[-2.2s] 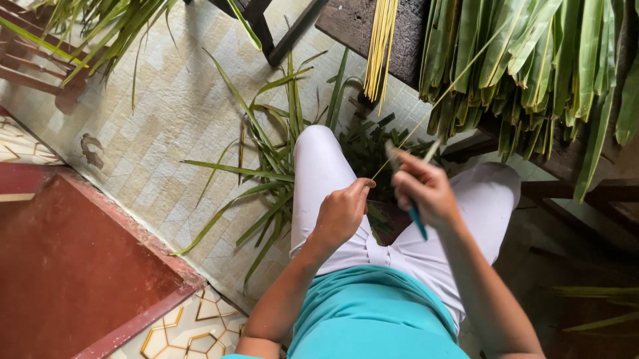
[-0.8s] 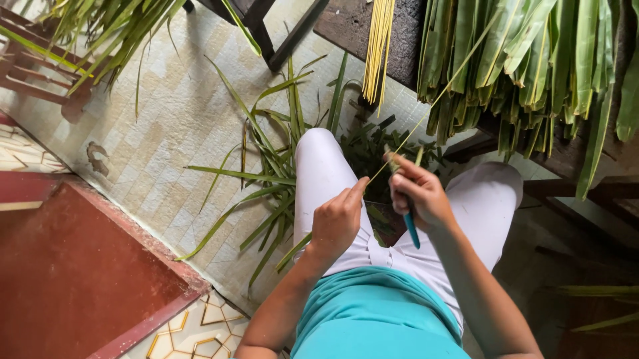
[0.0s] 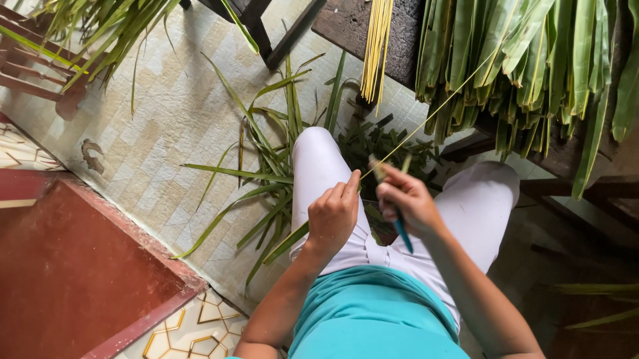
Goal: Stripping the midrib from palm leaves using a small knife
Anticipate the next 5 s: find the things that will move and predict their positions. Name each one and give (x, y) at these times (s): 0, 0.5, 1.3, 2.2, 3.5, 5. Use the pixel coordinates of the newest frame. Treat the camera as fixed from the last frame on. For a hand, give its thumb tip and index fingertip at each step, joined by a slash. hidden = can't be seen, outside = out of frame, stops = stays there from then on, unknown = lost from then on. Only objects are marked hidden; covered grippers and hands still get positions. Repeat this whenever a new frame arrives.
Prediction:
small knife with teal handle: (392, 205) (408, 193) (382, 215) (417, 193) (414, 192) (383, 218)
palm leaf with thin midrib: (411, 135) (413, 129) (393, 140) (412, 142) (400, 152) (407, 155)
left hand: (353, 190)/(358, 168) (358, 194)/(364, 184) (354, 191)/(359, 184) (358, 203)/(362, 193) (358, 206)/(367, 208) (363, 194)/(363, 198)
right hand: (382, 185)/(380, 160) (400, 167)/(398, 141) (371, 199)/(368, 172) (413, 164)/(411, 138) (409, 164)/(407, 137) (374, 200)/(370, 174)

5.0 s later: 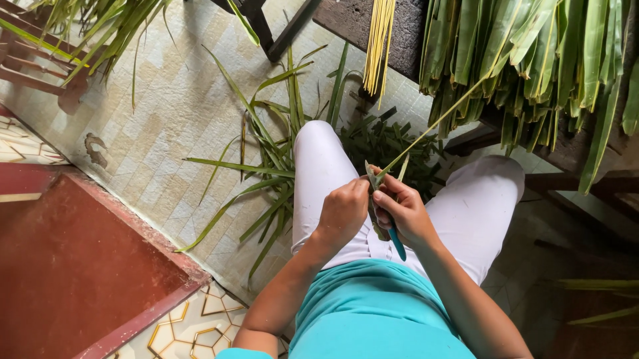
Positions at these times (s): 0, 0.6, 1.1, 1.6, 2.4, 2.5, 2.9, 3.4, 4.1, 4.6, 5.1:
small knife with teal handle: (384, 212) (423, 181) (397, 199) (399, 198) (398, 203) (414, 192) (391, 211) (394, 213) (410, 201) (408, 202) (417, 194)
palm leaf with thin midrib: (409, 148) (415, 136) (410, 131) (415, 125) (406, 132) (413, 136) (412, 136) (407, 134) (414, 138) stops
left hand: (364, 187)/(364, 192) (369, 189)/(370, 182) (370, 174)/(373, 172) (364, 180)/(370, 160) (371, 184)/(376, 201) (372, 191)/(376, 207) (366, 184)/(369, 186) (369, 187)/(375, 190) (369, 196)/(375, 211) (368, 191)/(373, 193) (367, 188)/(370, 182)
right hand: (376, 194)/(372, 167) (415, 159)/(418, 135) (383, 182)/(382, 156) (387, 178)/(387, 152) (390, 185)/(387, 160) (407, 167)/(403, 142) (382, 193)/(381, 167) (385, 196)/(382, 169) (403, 180)/(400, 153) (401, 180)/(397, 155) (411, 165)/(408, 140)

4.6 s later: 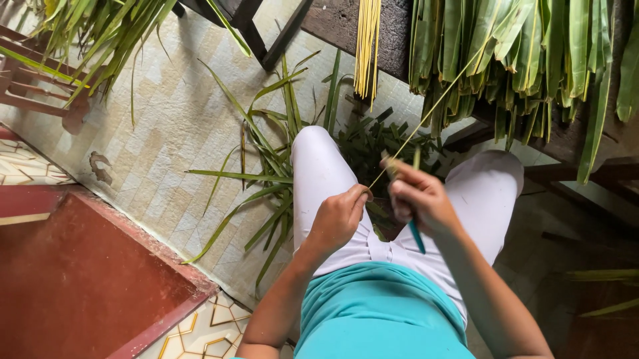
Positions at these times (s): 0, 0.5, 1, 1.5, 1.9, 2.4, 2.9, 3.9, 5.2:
small knife with teal handle: (404, 204) (412, 196) (387, 212) (388, 221) (383, 218) (392, 206) (412, 192) (394, 206) (395, 211)
palm leaf with thin midrib: (407, 141) (408, 143) (386, 139) (394, 143) (406, 144) (408, 144) (408, 141) stops
left hand: (364, 196)/(369, 198) (363, 193)/(366, 187) (359, 186)/(368, 183) (361, 189)/(361, 195) (368, 189)/(365, 181) (370, 186)/(370, 188) (368, 182)/(370, 172) (363, 184)/(369, 174) (362, 187)/(370, 177)
right hand: (396, 184)/(391, 159) (405, 168)/(401, 144) (377, 196)/(371, 169) (373, 205)/(370, 168) (371, 199)/(368, 166) (383, 192)/(381, 169) (400, 170)/(400, 140) (384, 188)/(382, 163) (386, 192)/(377, 166)

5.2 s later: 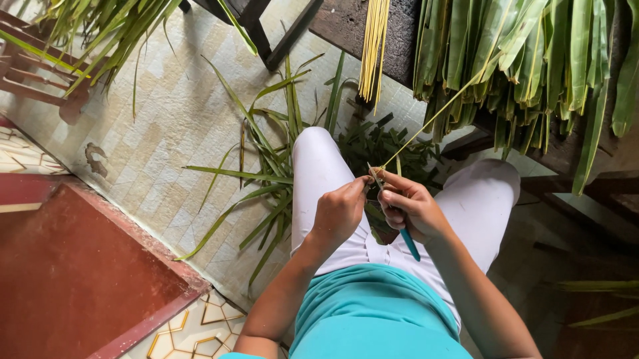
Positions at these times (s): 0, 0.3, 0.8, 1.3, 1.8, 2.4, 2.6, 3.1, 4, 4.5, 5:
small knife with teal handle: (393, 212) (426, 196) (421, 201) (433, 193) (426, 195) (420, 183) (404, 189) (392, 205) (420, 192) (411, 199) (454, 169)
palm leaf with thin midrib: (408, 142) (413, 146) (412, 149) (418, 148) (413, 147) (393, 157) (363, 146) (341, 164) (388, 165) (393, 172) (388, 193)
left hand: (362, 188)/(370, 178) (368, 195)/(377, 190) (363, 199)/(371, 207) (358, 196)/(365, 186) (358, 194)/(366, 186) (371, 199)/(371, 196) (375, 180)/(374, 175) (370, 158)/(368, 157) (378, 175)/(387, 162) (383, 183)/(391, 179) (370, 210)/(377, 203)
right hand: (386, 194)/(377, 167) (420, 165)/(411, 139) (414, 176)/(406, 151) (430, 163)/(426, 134) (422, 166)/(420, 138) (412, 159)/(410, 133) (393, 171)/(394, 137) (386, 185)/(391, 154) (418, 171)/(416, 145) (403, 185)/(406, 153) (450, 140)/(463, 104)

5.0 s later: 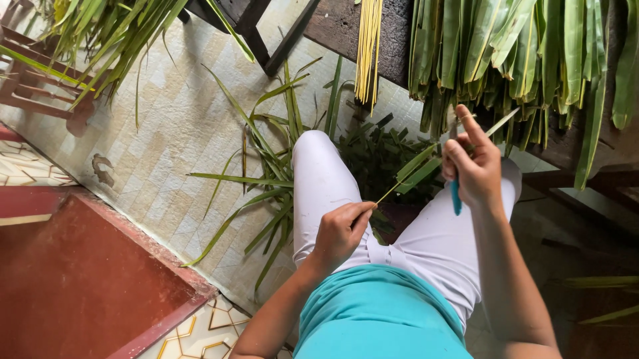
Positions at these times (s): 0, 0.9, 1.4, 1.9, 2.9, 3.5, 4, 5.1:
small knife with teal handle: (454, 168) (439, 173) (400, 207) (418, 195) (415, 191) (422, 187) (386, 218) (420, 186)
palm leaf with thin midrib: (387, 193) (385, 182) (380, 175) (378, 175) (375, 175) (382, 181) (376, 172) (379, 182)
left hand: (370, 210)/(377, 204) (365, 208)/(374, 201) (367, 191)/(374, 182) (360, 199)/(371, 194) (358, 200)/(366, 195) (366, 203)/(374, 197) (363, 187)/(369, 179) (360, 206)/(370, 204)
right hand: (449, 139)/(461, 103) (435, 148)/(439, 126) (392, 187)/(388, 160) (412, 171)/(412, 143) (410, 163)/(409, 137) (417, 160)/(414, 134) (378, 203)/(375, 172) (416, 163)/(411, 134)

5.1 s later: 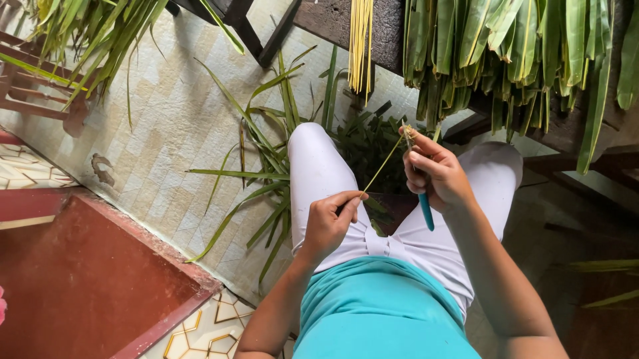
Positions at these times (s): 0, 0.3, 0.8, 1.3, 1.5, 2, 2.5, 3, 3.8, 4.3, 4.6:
small knife with teal handle: (417, 177) (394, 210) (411, 195) (418, 186) (391, 215) (392, 216) (397, 208) (400, 207) (422, 188) (414, 194) (401, 205)
left hand: (356, 200)/(367, 198) (358, 189)/(365, 184) (357, 196)/(364, 189) (362, 198)/(370, 194) (359, 191)/(366, 186) (362, 191)/(368, 183) (361, 196)/(369, 192) (361, 198)/(368, 192) (361, 204)/(367, 198) (362, 198)/(370, 190) (360, 195)/(366, 186)
right hand: (412, 154)/(407, 125) (383, 189)/(379, 160) (402, 167)/(396, 138) (411, 160)/(405, 133) (382, 196)/(377, 169) (383, 197)/(376, 174) (390, 189)/(383, 165) (393, 186)/(387, 162) (416, 159)/(408, 135) (408, 169)/(403, 143) (391, 187)/(388, 157)

